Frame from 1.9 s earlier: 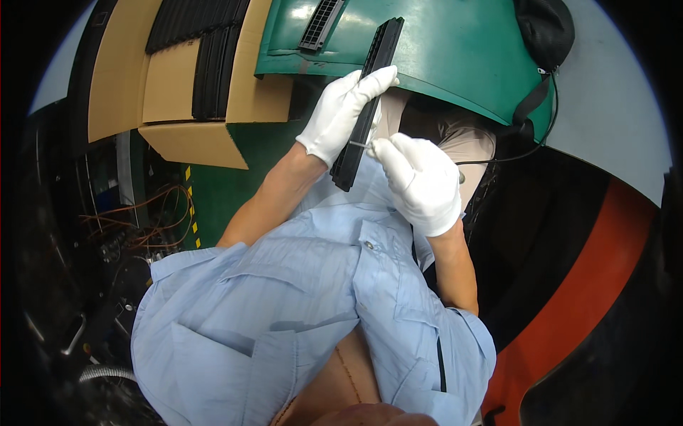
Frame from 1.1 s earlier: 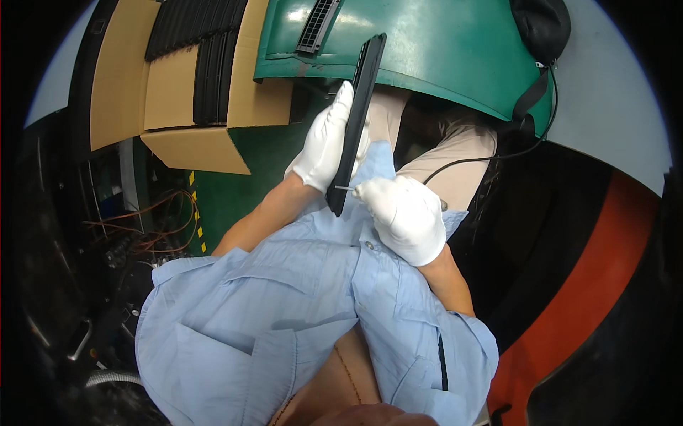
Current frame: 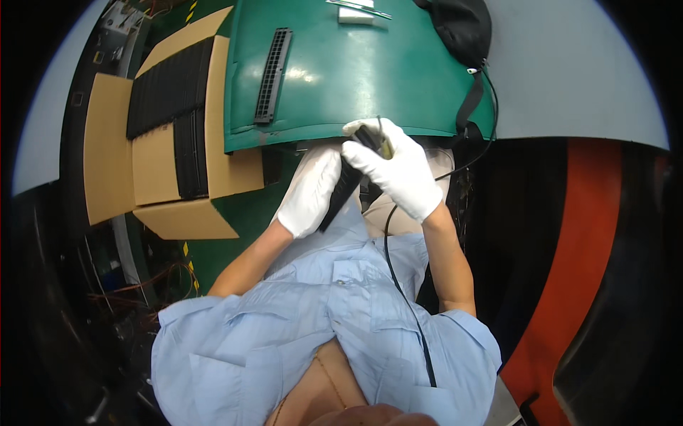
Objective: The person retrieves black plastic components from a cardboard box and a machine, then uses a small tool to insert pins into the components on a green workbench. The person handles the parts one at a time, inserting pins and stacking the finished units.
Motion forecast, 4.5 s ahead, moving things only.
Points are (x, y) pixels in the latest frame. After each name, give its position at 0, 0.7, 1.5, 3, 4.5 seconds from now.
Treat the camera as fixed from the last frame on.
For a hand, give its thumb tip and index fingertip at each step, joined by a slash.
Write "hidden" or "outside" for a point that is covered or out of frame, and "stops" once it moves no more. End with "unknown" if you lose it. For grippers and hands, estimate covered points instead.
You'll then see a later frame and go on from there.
black plastic grille: (346, 181) (344, 201) (348, 211) (331, 153) (305, 159)
yellow-handled scraping tool: (384, 147) (363, 197) (369, 222) (407, 194) (319, 179)
left hand: (331, 156)/(340, 159) (325, 151)/(344, 207) (329, 160)/(345, 213) (288, 104)/(242, 71) (311, 118)/(328, 134)
right hand: (345, 148)/(351, 134) (382, 206)/(365, 197) (385, 236)/(370, 220) (365, 185)/(375, 180) (327, 183)/(328, 177)

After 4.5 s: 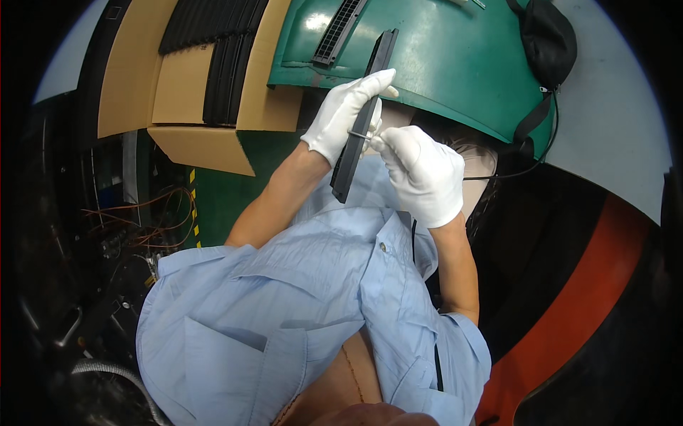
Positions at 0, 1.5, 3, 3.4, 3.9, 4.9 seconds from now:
black plastic grille: (364, 115) (372, 179) (389, 172) (363, 156) (312, 127) (340, 122)
yellow-handled scraping tool: (376, 142) (420, 137) (415, 178) (438, 92) (455, 49) (470, 47)
left hand: (385, 74)/(395, 97) (365, 133)/(365, 189) (383, 109)/(385, 177) (341, 94)/(361, 163) (262, 43)/(248, 85) (280, 20)/(264, 62)
right hand: (384, 148)/(387, 142) (428, 143)/(433, 145) (423, 185)/(426, 175) (420, 84)/(427, 84) (438, 44)/(443, 36) (370, 172)/(368, 177)

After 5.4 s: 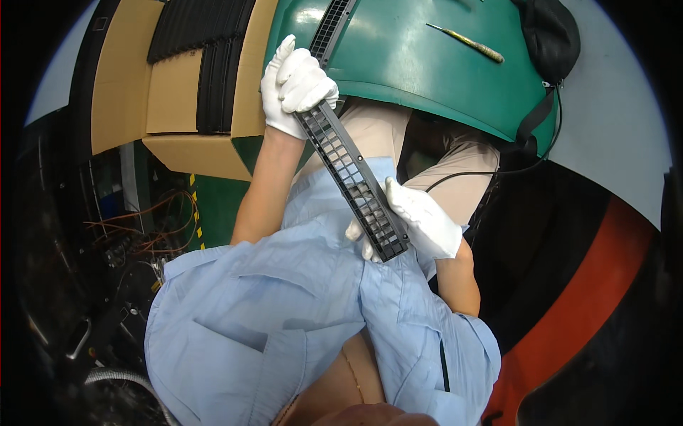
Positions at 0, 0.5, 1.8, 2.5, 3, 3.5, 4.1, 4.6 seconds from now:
black plastic grille: (344, 165) (348, 163) (409, 139) (413, 131) (404, 133) (399, 137) (365, 104) (387, 131)
black plastic grille: (332, 27) (332, 27) (340, 11) (368, 76) (400, 126) (397, 133) (355, 104) (376, 129)
left hand: (291, 40)/(273, 80) (294, 40)/(278, 82) (345, 37)/(315, 15) (373, 86)/(373, 86) (370, 99)/(405, 99) (363, 85)/(399, 70) (393, 110)/(384, 88) (398, 153)/(378, 129)
right hand: (387, 181)/(355, 202) (415, 159)/(348, 183) (415, 163)/(406, 164) (414, 153)/(408, 148) (447, 129)/(401, 133) (396, 155)/(392, 145) (370, 162)/(402, 114) (368, 78)/(385, 58)

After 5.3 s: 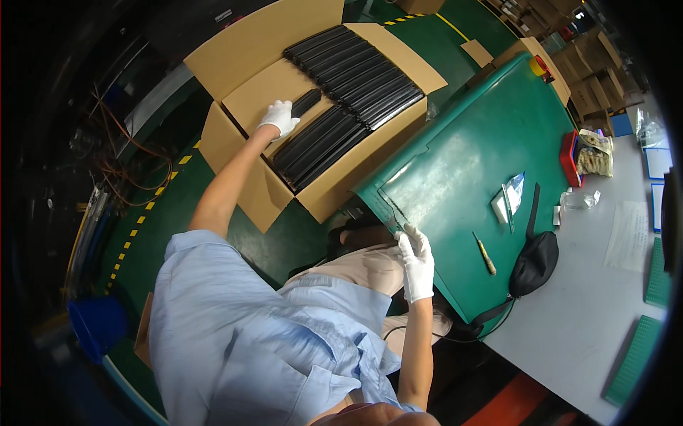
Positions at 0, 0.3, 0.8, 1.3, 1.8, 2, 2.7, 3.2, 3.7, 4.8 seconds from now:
black plastic grille: (296, 111) (301, 113) (307, 123) hidden hidden hidden hidden hidden hidden hidden
black plastic grille: (292, 108) (298, 110) (303, 119) hidden hidden hidden hidden hidden hidden hidden
orange sliding machine door with window: (523, 405) (523, 405) (523, 405) outside outside hidden hidden hidden hidden hidden
left hand: (297, 118)/(286, 107) (302, 120)/(293, 106) (325, 125)/(303, 104) (326, 111)/(312, 91) (472, 197)/(474, 177) (500, 384)/(507, 380) outside outside stops
right hand: (401, 236)/(406, 226) (403, 255)/(404, 245) (453, 348)/(458, 337) outside outside outside outside outside unknown

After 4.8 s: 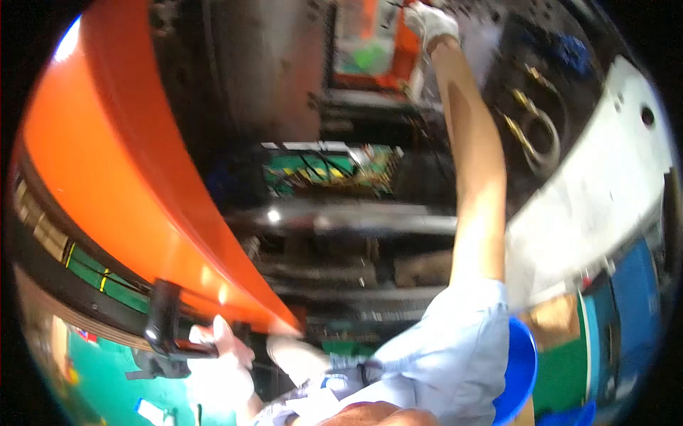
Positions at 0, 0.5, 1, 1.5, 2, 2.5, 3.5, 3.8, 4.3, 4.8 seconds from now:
orange sliding machine door with window: (112, 202) (162, 249) (112, 190) (82, 269) (103, 358) (88, 286) (386, 214) (388, 231) (298, 261) (298, 261)
black plastic grille: (336, 45) (336, 45) (336, 45) (324, 49) (356, 55) (398, 70) (585, 360) (535, 364) (409, 351) outside
black plastic grille: hidden hidden hidden hidden (326, 51) (371, 54) (586, 335) (543, 371) (430, 375) (232, 401)
left hand: (205, 312)/(216, 341) (198, 311)/(215, 342) (218, 312)/(225, 340) (214, 316)/(220, 336) (218, 305)/(222, 320) (226, 311)/(231, 321) (508, 328)/(515, 310) (524, 329)/(514, 316) (393, 402)/(369, 352) outside
right hand: (418, 7)/(410, 12) (526, 313)/(523, 301) (365, 33)/(370, 32) (324, 5)/(331, 7) (327, 8)/(334, 11) (374, 7)/(375, 19) (648, 325)/(640, 294) unknown

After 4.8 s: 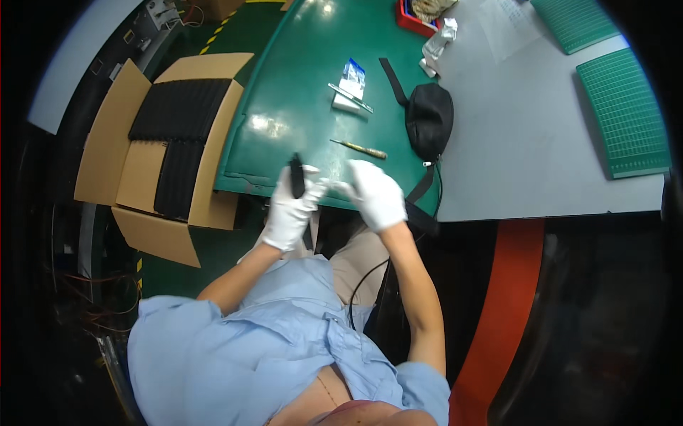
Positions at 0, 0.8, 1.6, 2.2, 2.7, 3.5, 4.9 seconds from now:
black plastic grille: (298, 183) (279, 224) (286, 211) (298, 213) (304, 232) (307, 236) (290, 224)
black plastic grille: (411, 215) (346, 170) stops
slim green utility knife: (351, 98) (347, 97) (353, 107) (361, 121) stops
white block in clear and blue packet: (349, 87) (349, 87) (344, 87) (345, 120) (340, 192) (345, 195) (371, 172)
left hand: (324, 183)/(314, 173) (299, 206)/(292, 198) (307, 209)/(294, 199) (319, 210)/(303, 212) (317, 224)/(313, 204) (321, 230)/(318, 220) (311, 219)/(296, 223)
right hand: (341, 185)/(352, 164) (361, 113)/(366, 110) (340, 103)/(363, 99) (337, 137)/(340, 135) (315, 226)/(327, 205) (318, 215)/(340, 193) (350, 191)/(363, 192)

